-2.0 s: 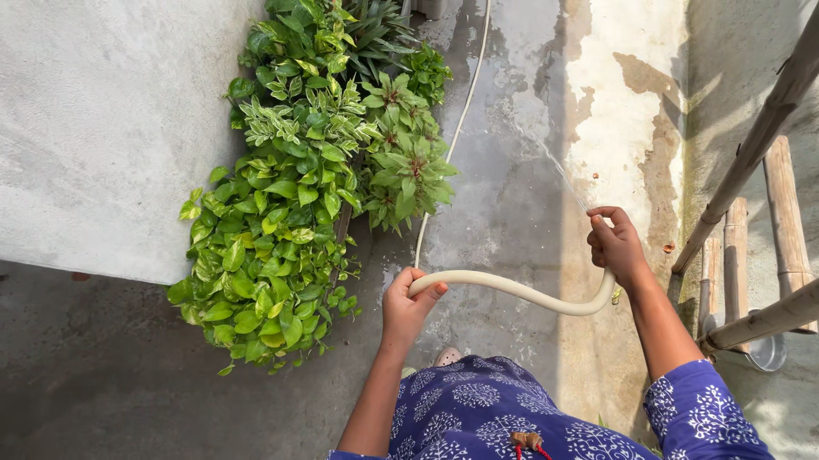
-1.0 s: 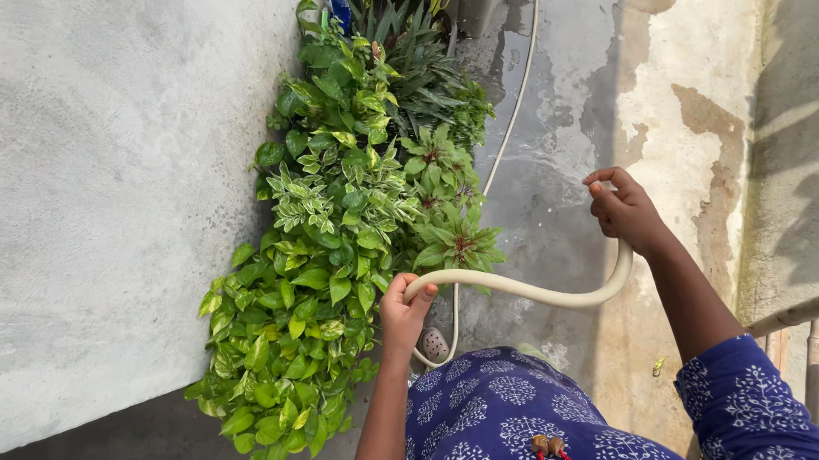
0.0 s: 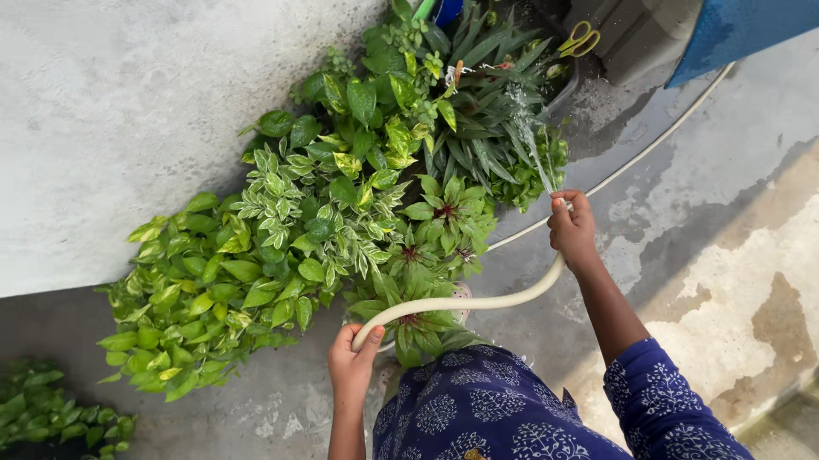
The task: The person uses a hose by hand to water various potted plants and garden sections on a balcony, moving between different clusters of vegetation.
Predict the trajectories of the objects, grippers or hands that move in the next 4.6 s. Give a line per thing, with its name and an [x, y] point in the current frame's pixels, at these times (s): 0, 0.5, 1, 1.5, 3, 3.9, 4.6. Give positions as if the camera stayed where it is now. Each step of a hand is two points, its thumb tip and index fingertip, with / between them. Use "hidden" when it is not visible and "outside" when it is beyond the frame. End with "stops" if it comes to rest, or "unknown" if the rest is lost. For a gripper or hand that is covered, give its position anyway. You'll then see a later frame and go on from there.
cream garden hose: [463, 304] [481, 362] [507, 375] [552, 285] [686, 332] [762, 220] [756, 130]
left hand: [379, 327]/[371, 336] [406, 404]/[405, 414] [439, 427]/[448, 430] [505, 361]/[511, 369] [687, 421]/[690, 420] [747, 315]/[736, 325] [796, 208]/[789, 223]
right hand: [557, 200]/[557, 198] [491, 249]/[485, 243] [501, 278]/[489, 269] [536, 159]/[528, 157] [616, 205]/[606, 201] [725, 59]/[714, 60] [705, 12]/[700, 16]

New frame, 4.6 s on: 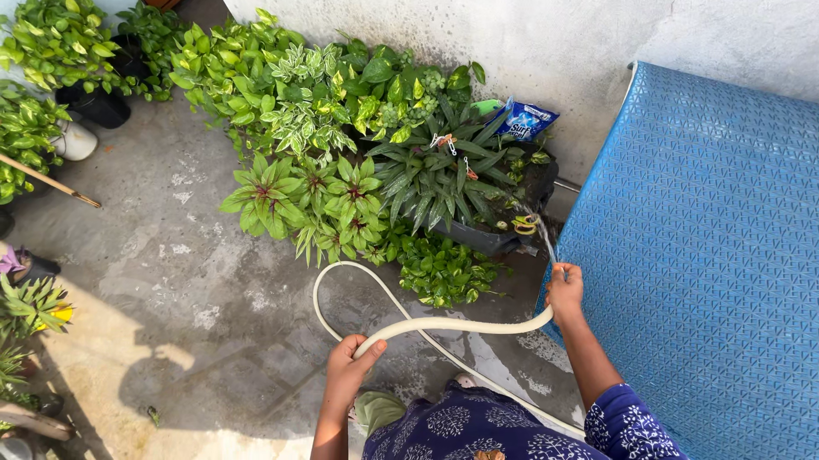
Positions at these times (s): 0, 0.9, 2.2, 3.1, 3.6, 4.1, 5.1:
cream garden hose: [461, 325] [374, 341] [361, 383] [365, 369] [372, 363] [382, 365] [383, 366]
left hand: [382, 342]/[374, 352] [291, 364]/[290, 372] [276, 371]/[272, 379] [275, 367]/[271, 374] [286, 367]/[283, 374] [296, 371]/[294, 378] [298, 373]/[295, 381]
right hand: [554, 264]/[553, 266] [426, 261]/[424, 261] [464, 361]/[467, 359] [474, 338]/[468, 338] [471, 334]/[467, 331] [476, 331]/[472, 329] [481, 326]/[475, 326]

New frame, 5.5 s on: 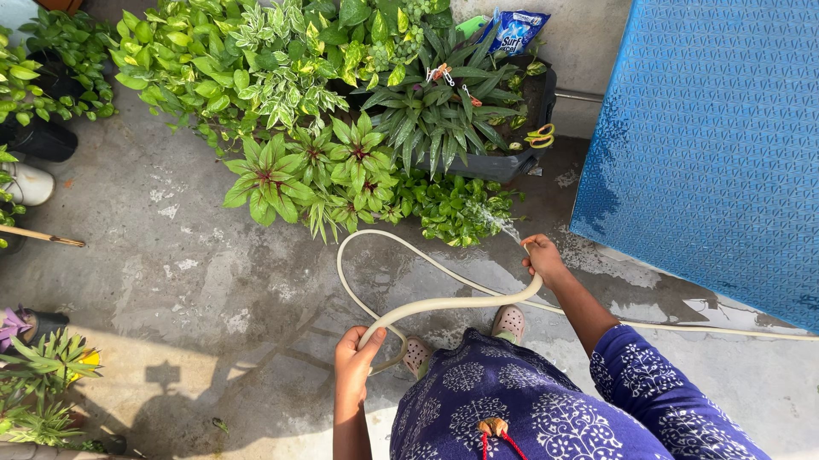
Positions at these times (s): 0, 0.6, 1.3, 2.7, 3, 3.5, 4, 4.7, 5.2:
cream garden hose: [453, 303] [451, 303] [451, 304] [443, 299] [449, 291] [474, 275] [483, 269] [385, 255] [345, 248]
left hand: [381, 329]/[379, 338] [378, 330]/[377, 338] [380, 331]/[378, 340] [377, 344]/[376, 352] [380, 334]/[380, 341] [406, 313]/[405, 321] [414, 310]/[411, 318] [311, 286]/[313, 297] [270, 272]/[273, 279]
right hand: [528, 243]/[521, 242] [527, 243]/[520, 242] [527, 241]/[519, 241] [489, 205]/[482, 208] [493, 200]/[486, 203] [514, 188]/[507, 192] [512, 167]/[504, 170] [420, 166]/[414, 170] [385, 167]/[380, 172]

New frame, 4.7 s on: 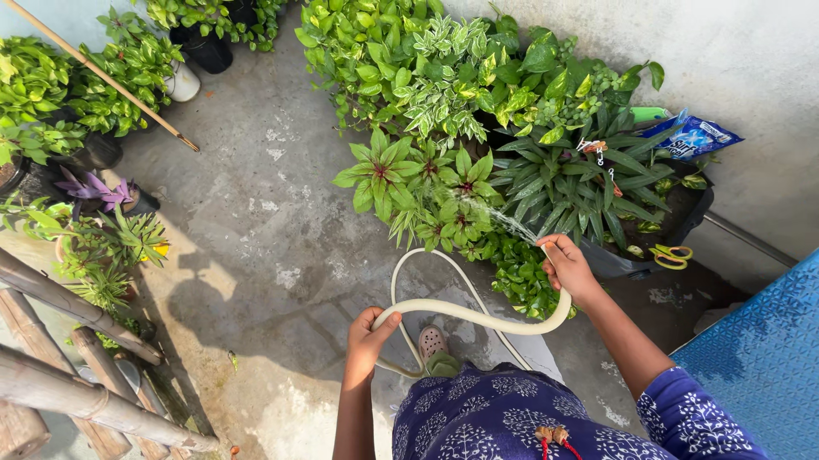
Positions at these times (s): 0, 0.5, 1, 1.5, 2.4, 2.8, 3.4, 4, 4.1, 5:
cream garden hose: [476, 317] [439, 289] [438, 282] [505, 290] [550, 309] [551, 301] [544, 287] [523, 274] [521, 273] [479, 266]
left hand: [397, 314]/[392, 324] [364, 279]/[362, 286] [364, 263]/[362, 271] [428, 263]/[423, 266] [468, 282]/[462, 284] [462, 281]/[456, 282] [446, 277]/[441, 279] [429, 273]/[425, 275] [424, 275]/[421, 277] [387, 275]/[387, 278]
right hand: [548, 245]/[539, 245] [511, 228]/[502, 229] [509, 233]/[500, 234] [621, 255]/[614, 252] [654, 274]/[645, 271] [666, 236]/[657, 233] [674, 195]/[663, 191] [642, 173]/[632, 171] [635, 171]/[625, 169] [573, 155]/[564, 155]

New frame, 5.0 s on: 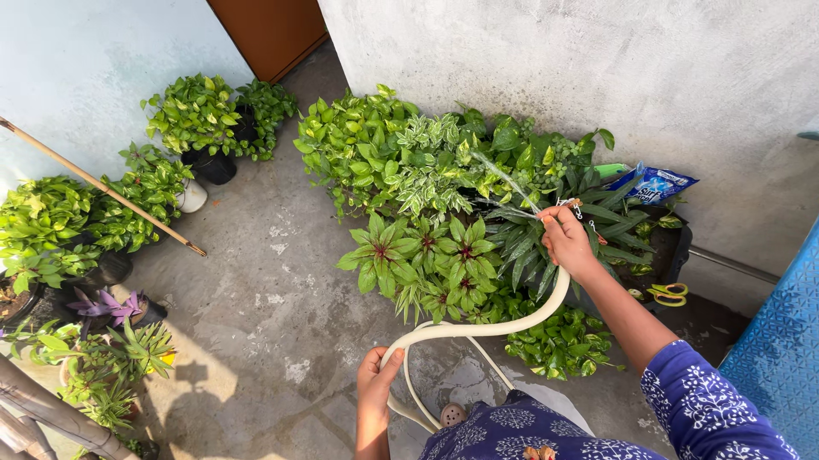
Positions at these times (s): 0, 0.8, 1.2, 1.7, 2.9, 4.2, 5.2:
cream garden hose: [484, 330] [455, 335] [439, 336] [419, 351] [479, 384] [492, 374] [487, 411]
left hand: [398, 351]/[398, 354] [378, 367]/[381, 371] [361, 367]/[363, 372] [346, 391]/[346, 396] outside outside outside
right hand: [548, 217]/[540, 218] [498, 212]/[490, 211] [484, 215]/[476, 213] [447, 228]/[443, 227] [462, 255]/[459, 255] [454, 258]/[450, 256] [430, 290]/[426, 288]

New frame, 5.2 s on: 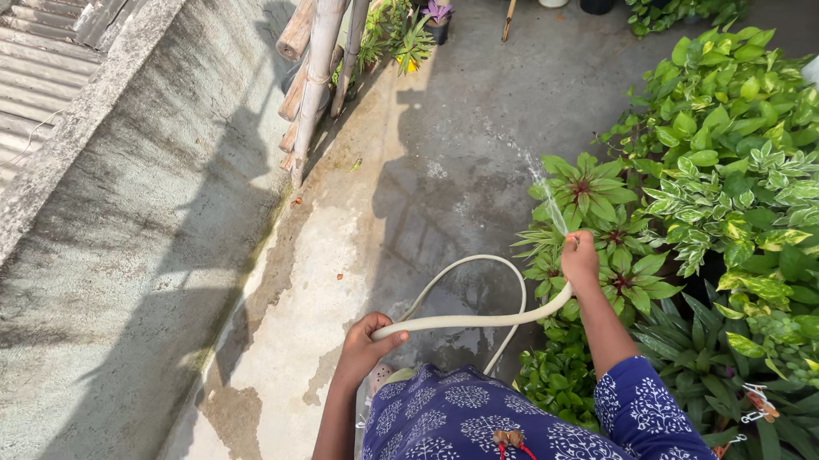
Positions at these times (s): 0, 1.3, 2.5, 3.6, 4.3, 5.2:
cream garden hose: [476, 321] [331, 427] outside [357, 361] [352, 375] [289, 452]
left hand: [405, 335]/[394, 332] outside outside outside outside outside
right hand: [569, 241]/[570, 237] [561, 300]/[563, 298] [438, 323]/[441, 317] [446, 243]/[446, 240] [423, 262]/[421, 257] [335, 288]/[336, 285]

